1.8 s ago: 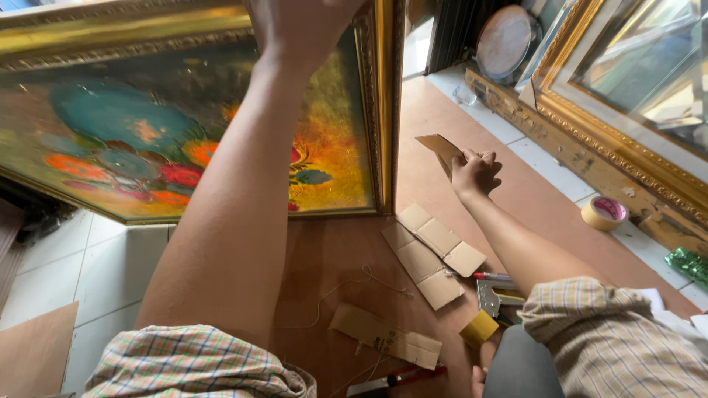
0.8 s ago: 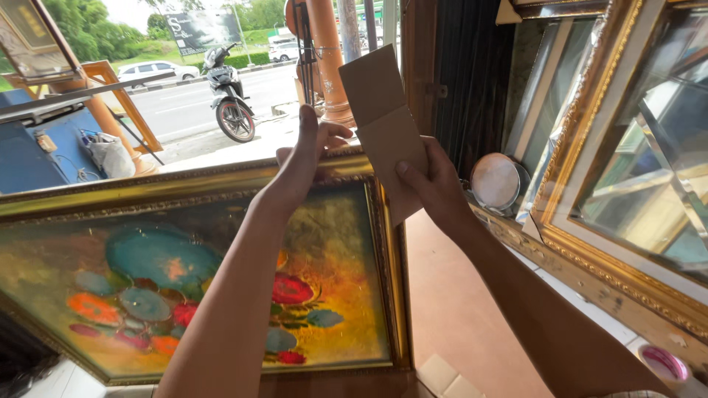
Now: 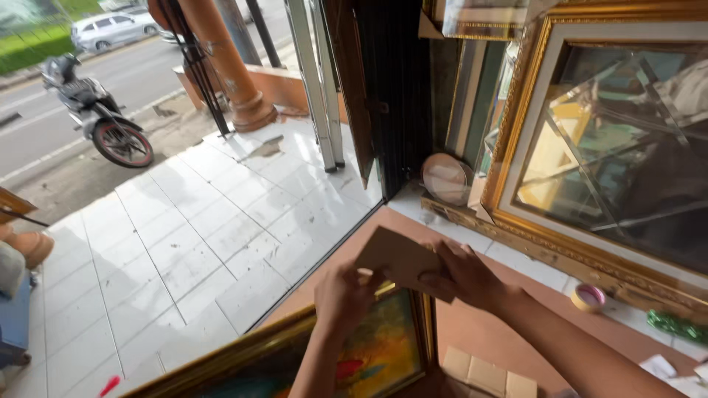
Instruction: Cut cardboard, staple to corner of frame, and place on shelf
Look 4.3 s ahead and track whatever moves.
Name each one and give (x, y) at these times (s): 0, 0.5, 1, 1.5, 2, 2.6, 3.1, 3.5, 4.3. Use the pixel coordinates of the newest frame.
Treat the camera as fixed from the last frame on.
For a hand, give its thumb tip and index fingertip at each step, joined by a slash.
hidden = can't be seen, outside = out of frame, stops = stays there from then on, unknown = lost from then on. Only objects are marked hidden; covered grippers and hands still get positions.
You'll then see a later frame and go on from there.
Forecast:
gold-framed flower painting: (299, 359) outside outside outside outside outside outside outside outside
folded cardboard strip: (404, 263) (418, 290) (473, 334) (464, 327) (464, 327) (435, 331) (393, 338) outside outside
left hand: (390, 275)/(383, 269) (397, 301)/(384, 291) (449, 353)/(414, 323) (461, 356)/(397, 336) (461, 353)/(402, 333) (461, 368)/(393, 349) (455, 347)/(470, 301) outside outside
right hand: (423, 278)/(421, 253) (431, 298)/(425, 258) (489, 345)/(479, 332) (491, 348)/(471, 362) (478, 373)/(497, 325) (462, 359)/(460, 325) (460, 374)/(463, 358) outside/(478, 390) outside

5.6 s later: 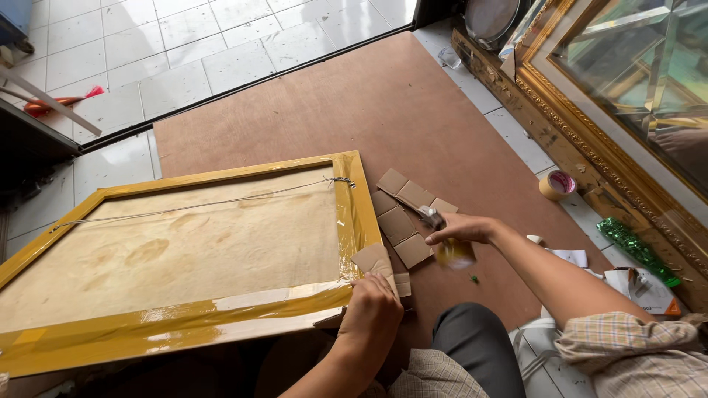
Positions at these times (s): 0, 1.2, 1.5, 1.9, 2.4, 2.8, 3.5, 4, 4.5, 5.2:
gold-framed flower painting: (199, 254) (169, 257) (60, 218) (9, 191) (23, 183) (16, 188) outside (58, 263) (47, 266) outside
folded cardboard strip: (373, 265) (369, 258) (253, 163) (286, 117) (306, 123) (307, 135) (289, 219) (296, 279) (290, 281) (276, 115)
metal staple gun: (426, 216) (376, 211) (372, 176) (360, 125) (367, 123) (365, 121) (314, 202) (328, 249) (325, 258) (317, 72)
yellow-brown tape roll: (455, 254) (412, 263) stops
left hand: (380, 302)/(376, 282) (375, 295)/(377, 304) (342, 208)/(330, 202) (292, 149)/(228, 64) (268, 100)/(265, 106) (276, 131)/(279, 119) (267, 232)/(280, 217) (274, 295)/(287, 281) (272, 296)/(280, 284) (224, 124)/(199, 73)
right hand: (427, 247)/(429, 238) (394, 250)/(391, 239) (349, 239)/(353, 186) (320, 154)/(342, 130) (327, 146)/(352, 134) (327, 150)/(352, 138) (310, 252)/(301, 212) (304, 253)/(322, 258) (272, 283)/(335, 262) (305, 125)/(317, 105)

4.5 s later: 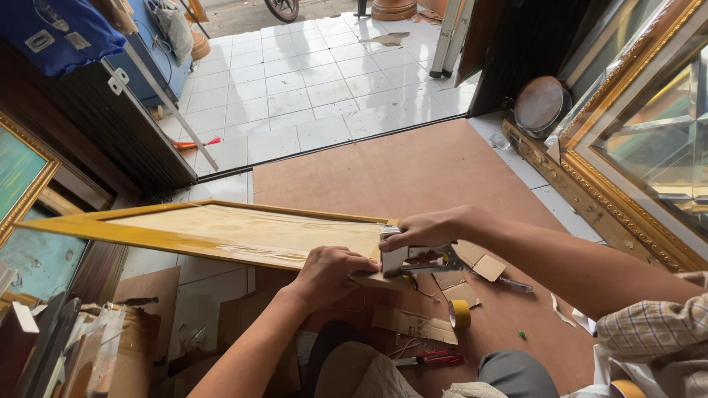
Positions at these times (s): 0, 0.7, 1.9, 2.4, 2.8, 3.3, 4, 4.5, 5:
gold-framed flower painting: (238, 233) (230, 173) (304, 19) outside outside outside (337, 114) (344, 180) (357, 162)
folded cardboard strip: (378, 277) (398, 159) hidden hidden hidden hidden (418, 70) (420, 125) (431, 113)
metal staple gun: (415, 254) (428, 137) outside outside outside outside (469, 188) (475, 296) (485, 303)
left hand: (363, 287)/(372, 278) (361, 162)/(353, 133) outside outside outside outside (418, 148)/(402, 152) (398, 237)/(390, 238) (403, 228)/(391, 228)
right hand: (380, 262)/(418, 262) (416, 166)/(423, 156) outside outside outside outside (451, 196)/(466, 196) (479, 297)/(483, 301) (484, 272)/(494, 258)

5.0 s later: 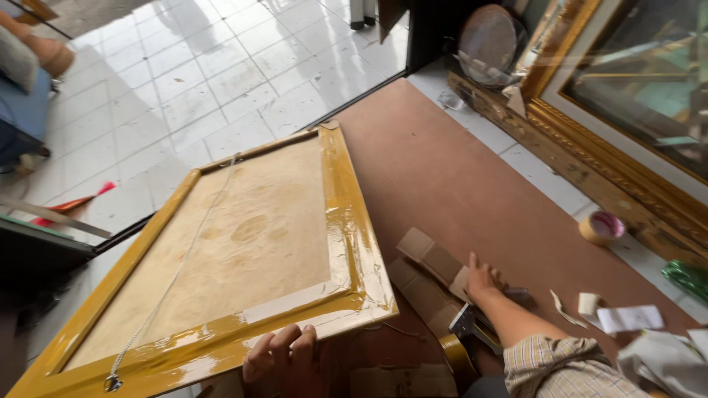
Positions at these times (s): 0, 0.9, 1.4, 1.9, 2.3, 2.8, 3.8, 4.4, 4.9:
gold-framed flower painting: (227, 249) outside outside outside outside outside outside outside (245, 371)
folded cardboard strip: (329, 126) hidden hidden hidden hidden hidden hidden (353, 249) (362, 218)
folded cardboard strip: (437, 261) (320, 57) (307, 107) outside outside outside (238, 313) (397, 359) (411, 375)
metal staple gun: (473, 328) hidden hidden hidden hidden hidden hidden (479, 392) (488, 353)
left hand: (331, 341)/(313, 340) (115, 210)/(87, 183) outside/(9, 39) outside outside outside outside outside outside
right hand: (464, 288)/(472, 263) (347, 204)/(373, 166) (314, 80)/(349, 70) (382, 97)/(425, 15) outside/(547, 13) outside outside/(230, 329) (424, 356)/(432, 319) (442, 353)/(470, 344)

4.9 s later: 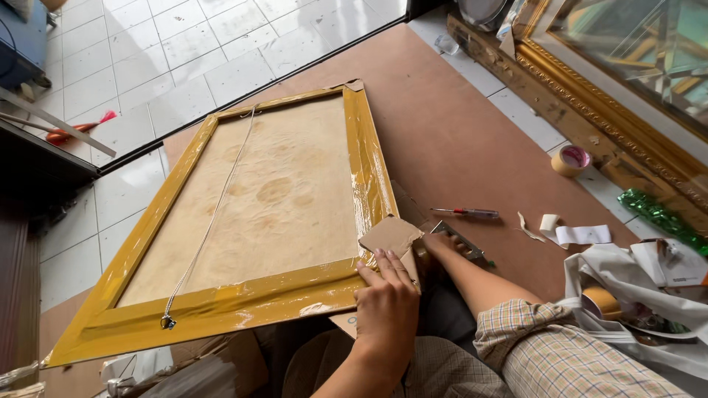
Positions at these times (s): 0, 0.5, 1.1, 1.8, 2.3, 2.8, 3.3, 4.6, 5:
gold-framed flower painting: (249, 210) (239, 208) (229, 202) (214, 206) (208, 208) (210, 212) (208, 225) outside outside
folded cardboard strip: (354, 85) (346, 83) (329, 85) (320, 90) (317, 93) (317, 99) (311, 120) hidden hidden
folded cardboard strip: (389, 241) (373, 244) (363, 240) (351, 249) (333, 258) (332, 259) (329, 271) outside outside
metal staple gun: (459, 243) (438, 233) (403, 222) (361, 226) (351, 228) (354, 231) (351, 247) outside outside
left hand: (391, 292)/(389, 259) (373, 294)/(371, 263) (363, 287)/(365, 258) (347, 286)/(354, 256) (343, 290)/(347, 259) (351, 289)/(346, 265) (353, 294)/(349, 275) outside outside
right hand: (419, 242)/(444, 240) (415, 253)/(451, 251) (382, 223)/(413, 220) (347, 241)/(374, 236) (320, 254)/(366, 230) (327, 257)/(364, 247) (319, 269)/(361, 257) outside outside

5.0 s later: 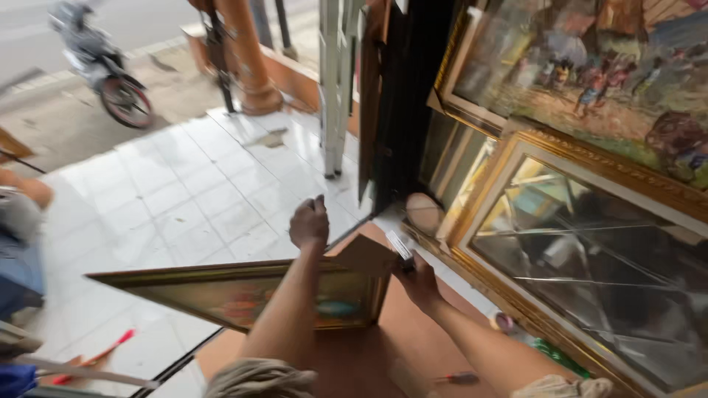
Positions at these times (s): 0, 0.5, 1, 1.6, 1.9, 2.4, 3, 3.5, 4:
gold-framed flower painting: (260, 298) (259, 237) (273, 222) (272, 212) (276, 207) (292, 212) (293, 231) (296, 207) (257, 204)
folded cardboard strip: (365, 256) (362, 192) (367, 197) (370, 206) (372, 213) (377, 227) (375, 242) (368, 198) hidden
metal staple gun: (402, 252) (391, 192) (384, 180) (378, 186) (377, 198) (379, 231) (363, 234) (272, 184) (238, 164)
left hand: (313, 206)/(321, 220) (354, 186)/(352, 195) (361, 175)/(349, 166) (375, 218)/(357, 207) (385, 212)/(357, 218) (378, 215)/(356, 233) (355, 243)/(322, 252) (310, 203)/(302, 207) (195, 234)/(194, 237)
right hand: (381, 269)/(394, 269) (379, 201)/(389, 209) (370, 188)/(378, 198) (375, 188)/(377, 196) (360, 194)/(368, 209) (362, 228)/(368, 244) (358, 229)/(356, 242) (284, 200)/(289, 192) (256, 173)/(256, 172)

